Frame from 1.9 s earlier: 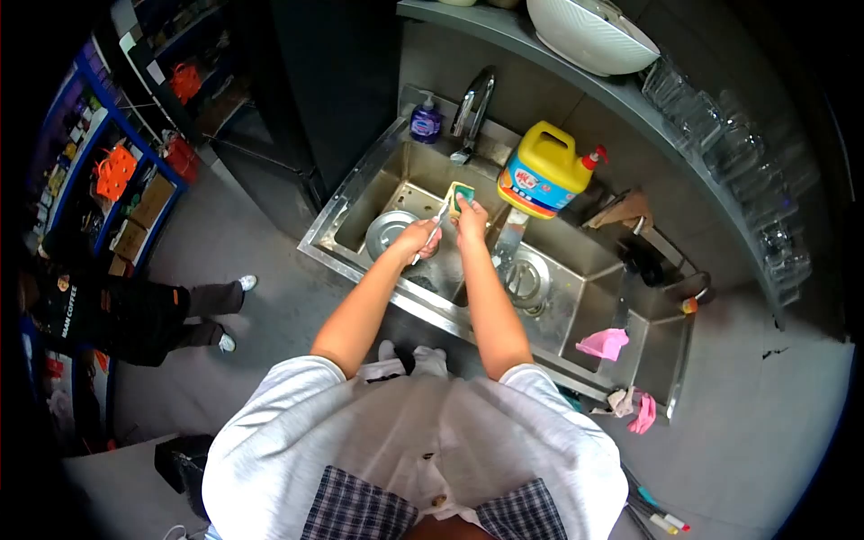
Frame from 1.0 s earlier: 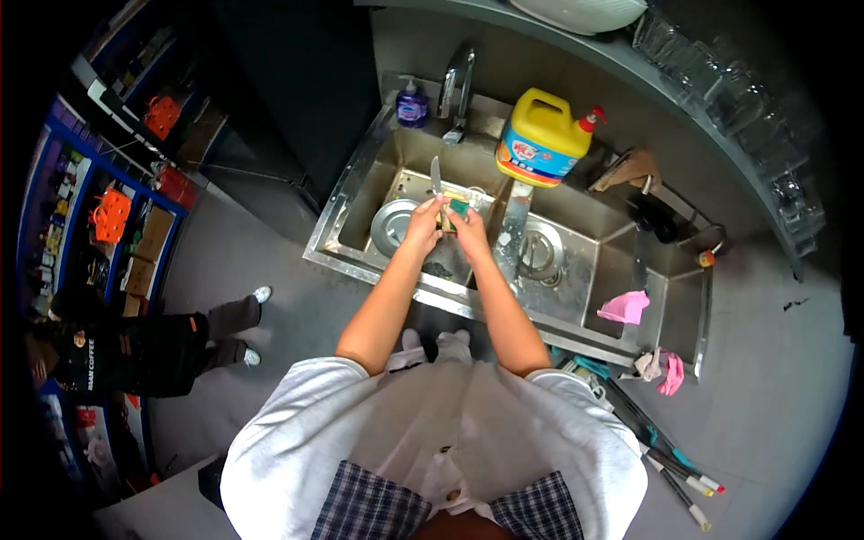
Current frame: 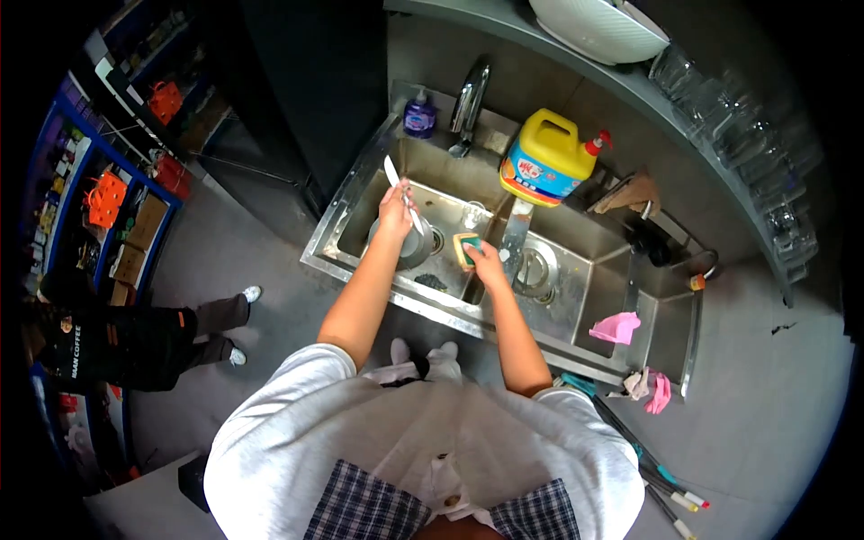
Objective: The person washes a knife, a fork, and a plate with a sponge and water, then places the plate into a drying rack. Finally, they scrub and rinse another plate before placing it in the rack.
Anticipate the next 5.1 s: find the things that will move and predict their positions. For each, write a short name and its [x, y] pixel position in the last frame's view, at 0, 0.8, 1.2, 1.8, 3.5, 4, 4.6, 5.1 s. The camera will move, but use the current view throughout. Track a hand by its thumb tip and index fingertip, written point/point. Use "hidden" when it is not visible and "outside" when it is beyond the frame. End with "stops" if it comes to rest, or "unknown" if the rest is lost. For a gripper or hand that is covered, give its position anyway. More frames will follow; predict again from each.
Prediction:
silver table knife: [402, 194] [432, 183] [443, 171] [450, 174] hidden hidden [378, 215] [404, 199]
yellow and green sponge: [467, 248] hidden hidden hidden [481, 191] [485, 212] [469, 159] [466, 145]
left hand: [400, 184]/[407, 182] [430, 164]/[448, 170] [444, 153]/[454, 153] [437, 146]/[451, 147] [441, 193]/[437, 198] [425, 231]/[420, 231] [370, 206]/[380, 208] [386, 185]/[395, 189]
right hand: [466, 244]/[461, 246] [466, 142]/[471, 145] [470, 145]/[474, 149] [475, 145]/[474, 149] [485, 173]/[477, 176] [487, 206]/[483, 199] [464, 153]/[476, 145] [462, 145]/[468, 136]

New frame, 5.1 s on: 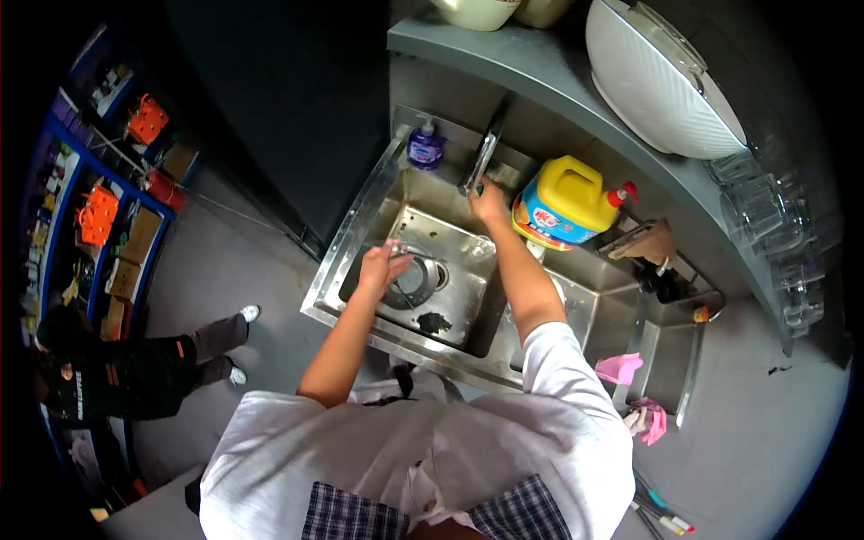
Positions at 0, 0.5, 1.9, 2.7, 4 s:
silver table knife: [410, 255] [425, 223] [449, 224] [462, 238] [535, 314]
yellow and green sponge: [478, 189] [474, 196] [483, 204] [475, 279] [571, 331]
left hand: [390, 240]/[400, 242] [417, 217]/[428, 217] [454, 220]/[463, 223] [461, 221]/[466, 224] [485, 336]/[479, 344]
right hand: [474, 191]/[480, 178] [472, 196]/[478, 184] [475, 187]/[480, 189] [457, 257]/[458, 245] [563, 296]/[562, 300]

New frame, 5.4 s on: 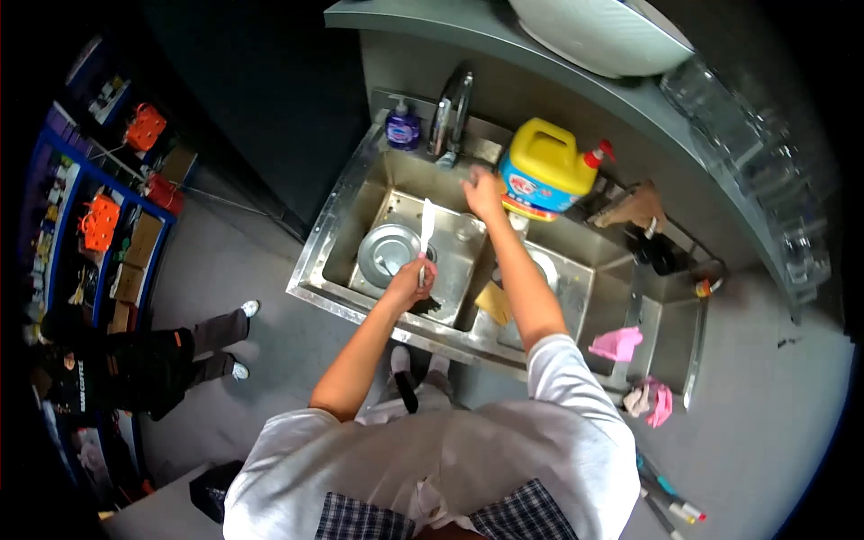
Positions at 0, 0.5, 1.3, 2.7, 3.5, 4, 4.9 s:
silver table knife: [425, 239] [423, 232] [426, 212] [456, 252] outside hidden hidden
left hand: [421, 253]/[433, 273] [421, 228]/[433, 243] [423, 221]/[436, 234] [411, 292]/[407, 284] [417, 295]/[422, 295] [404, 308]/[407, 308] [359, 316]/[367, 323]
right hand: [465, 182]/[475, 173] [435, 178]/[439, 170] [452, 152]/[454, 153] [460, 235]/[459, 242] outside unknown

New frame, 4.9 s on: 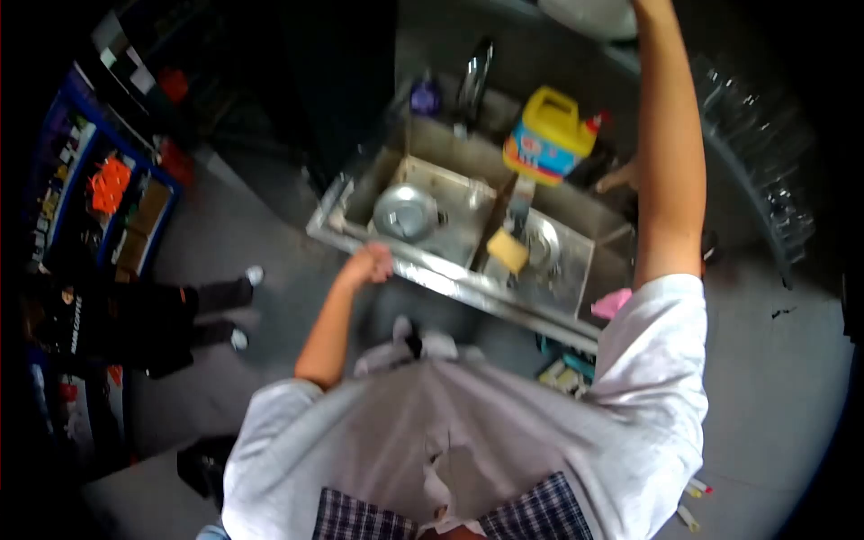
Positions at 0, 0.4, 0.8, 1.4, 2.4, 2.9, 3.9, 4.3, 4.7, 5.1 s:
silver fork: hidden [418, 228] [410, 228] [435, 200] [440, 156] [442, 165] [445, 154] [443, 156] [442, 161] [441, 164]
yellow and green sponge: [508, 251] [508, 251] [507, 246] [524, 246] [472, 116] [470, 116] [469, 119] [468, 119] [479, 133] [461, 164]
left hand: [382, 247]/[388, 255] [371, 242]/[376, 243] [405, 218]/[402, 223] [426, 207]/[429, 208] [440, 151]/[444, 152] [445, 149]/[447, 148] stops
right hand: outside [544, 253]/[547, 246] [513, 252]/[531, 229] [518, 234]/[521, 231] [468, 117]/[473, 112] [469, 116]/[472, 112] [468, 117]/[472, 112] [469, 118]/[472, 112] [475, 129]/[481, 124] [476, 149]/[463, 150]

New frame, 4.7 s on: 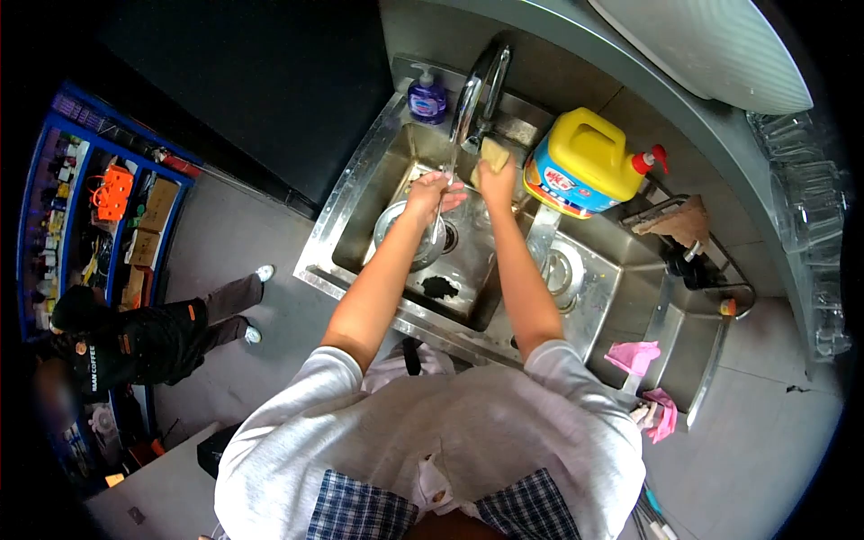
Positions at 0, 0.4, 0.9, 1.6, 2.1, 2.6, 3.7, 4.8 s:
silver fork: [440, 202] [438, 206] [444, 212] [470, 248] [447, 231] hidden [490, 227] [461, 210]
yellow and green sponge: [491, 157] [466, 200] [482, 206] [488, 236] [481, 234] [474, 238] [497, 242] [514, 301]
left hand: [450, 177]/[450, 177] [451, 186]/[451, 179] [453, 192]/[453, 188] [468, 245]/[462, 253] [445, 244]/[445, 260] [463, 257]/[462, 269] [498, 196]/[494, 199] [449, 181]/[451, 186]
right hand: [485, 158]/[494, 148] [484, 187]/[469, 185] [496, 201]/[486, 194] [482, 227]/[483, 222] [490, 219]/[490, 216] [474, 215]/[474, 209] [488, 224]/[484, 221] [507, 289]/[514, 285]

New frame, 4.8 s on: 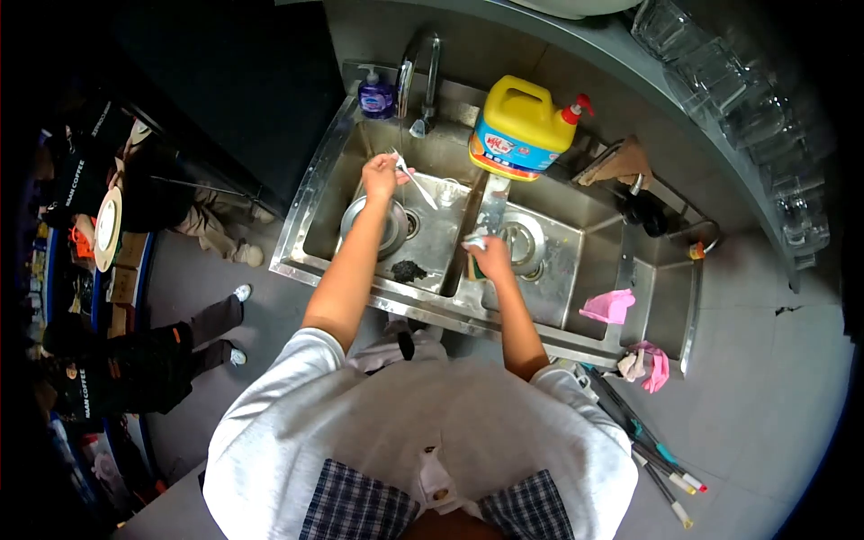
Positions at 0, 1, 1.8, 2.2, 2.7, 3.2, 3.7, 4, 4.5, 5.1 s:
silver fork: [413, 180] [403, 153] hidden hidden [471, 202] [400, 151] stops
left hand: [399, 155]/[402, 159] [408, 148]/[405, 145] [563, 250]/[563, 245] [550, 250]/[552, 241] [472, 189]/[471, 186] [406, 145]/[401, 145] [400, 134]/[397, 135] [400, 146]/[402, 142] [405, 138]/[402, 139] [405, 140]/[405, 137]
right hand: [466, 246]/[473, 243] [406, 162]/[408, 163] [530, 249]/[531, 244] [531, 248]/[529, 245] [468, 207]/[464, 206] [402, 160]/[402, 162] [398, 171]/[403, 174] [399, 160]/[401, 162] [397, 160]/[397, 161] [399, 169]/[399, 174]

